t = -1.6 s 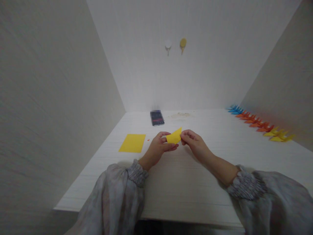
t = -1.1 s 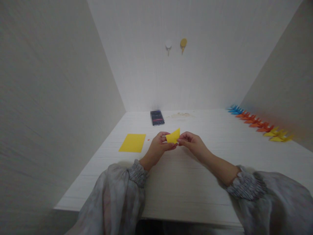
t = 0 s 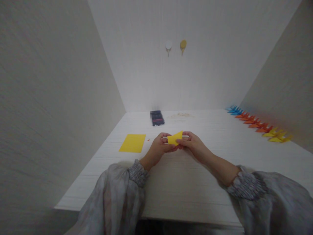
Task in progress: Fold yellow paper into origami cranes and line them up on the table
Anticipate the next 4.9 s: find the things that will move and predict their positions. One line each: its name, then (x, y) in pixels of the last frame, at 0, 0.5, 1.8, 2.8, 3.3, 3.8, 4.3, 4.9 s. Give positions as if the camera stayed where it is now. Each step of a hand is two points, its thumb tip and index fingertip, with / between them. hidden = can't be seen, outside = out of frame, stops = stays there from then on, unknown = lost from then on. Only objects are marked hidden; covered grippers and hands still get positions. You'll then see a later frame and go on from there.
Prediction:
partly folded yellow origami paper: (175, 138) (179, 139) (180, 138) (179, 139) (177, 137) (178, 145) stops
left hand: (176, 146)/(171, 137) (178, 147)/(171, 138) (173, 140)/(170, 137) (177, 145)/(170, 137) (175, 141)/(169, 135) (175, 145)/(170, 137) (175, 140)/(170, 135) (174, 136)/(174, 137)
right hand: (178, 140)/(181, 135) (180, 142)/(183, 133) (181, 140)/(185, 133) (181, 141)/(185, 133) (179, 140)/(181, 134) (177, 147)/(177, 144) (179, 141)/(179, 139) (181, 141)/(174, 137)

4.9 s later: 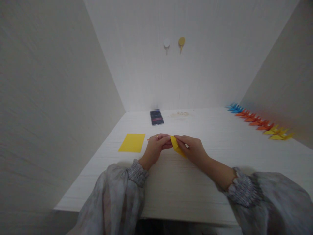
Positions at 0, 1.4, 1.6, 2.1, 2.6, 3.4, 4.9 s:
right hand: (178, 142)/(171, 138) (174, 148)/(167, 142) (176, 141)/(171, 143) (174, 142)/(172, 142) (175, 142)/(173, 143) (174, 143)/(174, 144) (173, 142)/(171, 146)

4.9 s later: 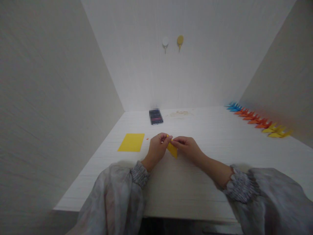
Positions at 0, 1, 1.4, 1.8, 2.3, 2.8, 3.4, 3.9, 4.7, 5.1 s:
partly folded yellow origami paper: (172, 148) (174, 148) (172, 148) (171, 146) (176, 146) (173, 136) (174, 139) stops
left hand: (172, 137)/(171, 141) (173, 138)/(172, 141) (172, 138)/(171, 141) (166, 133)/(169, 139) (168, 135)/(171, 140) (169, 136)/(168, 137) (172, 143)/(171, 143) (173, 145)/(171, 142) (173, 146)/(172, 144) (176, 147)/(172, 143)
right hand: (172, 141)/(170, 144) (173, 142)/(173, 146) (172, 143)/(172, 146) (173, 144)/(172, 146) (176, 142)/(176, 144) (174, 140)/(176, 139) (177, 138)/(179, 141) stops

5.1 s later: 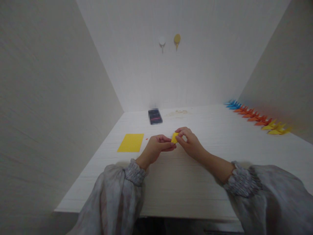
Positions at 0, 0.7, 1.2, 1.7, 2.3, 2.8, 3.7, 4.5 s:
left hand: (175, 145)/(171, 141) (174, 141)/(170, 140) (174, 140)/(170, 135) (173, 139)/(169, 134) (172, 140)/(169, 137) (172, 139)/(170, 137) (170, 139)/(170, 138) (173, 141)/(165, 133)
right hand: (177, 137)/(179, 140) (178, 135)/(180, 138) (177, 134)/(181, 129) (174, 139)/(179, 132) (174, 139)/(176, 137) (175, 139)/(176, 137) (177, 139)/(176, 139) (174, 139)/(175, 140)

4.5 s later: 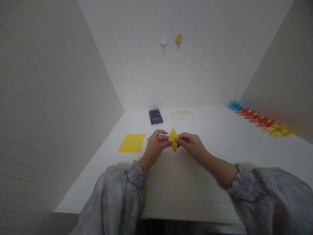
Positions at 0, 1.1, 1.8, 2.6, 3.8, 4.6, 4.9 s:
left hand: (174, 142)/(166, 134) (172, 139)/(160, 135) (172, 141)/(161, 136) (173, 140)/(171, 140) (168, 137)/(169, 136) (167, 142)/(169, 135) (166, 142)/(168, 135)
right hand: (175, 140)/(177, 141) (174, 140)/(175, 144) (174, 141)/(176, 146) (175, 140)/(176, 137) (175, 140)/(173, 133) stops

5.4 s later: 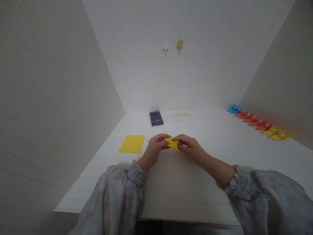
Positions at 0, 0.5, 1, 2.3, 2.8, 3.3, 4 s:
left hand: (169, 142)/(170, 137) (169, 137)/(172, 138) (170, 137)/(173, 139) (173, 139)/(179, 140) (174, 140)/(179, 139) (177, 142)/(182, 141) (179, 149)/(183, 141)

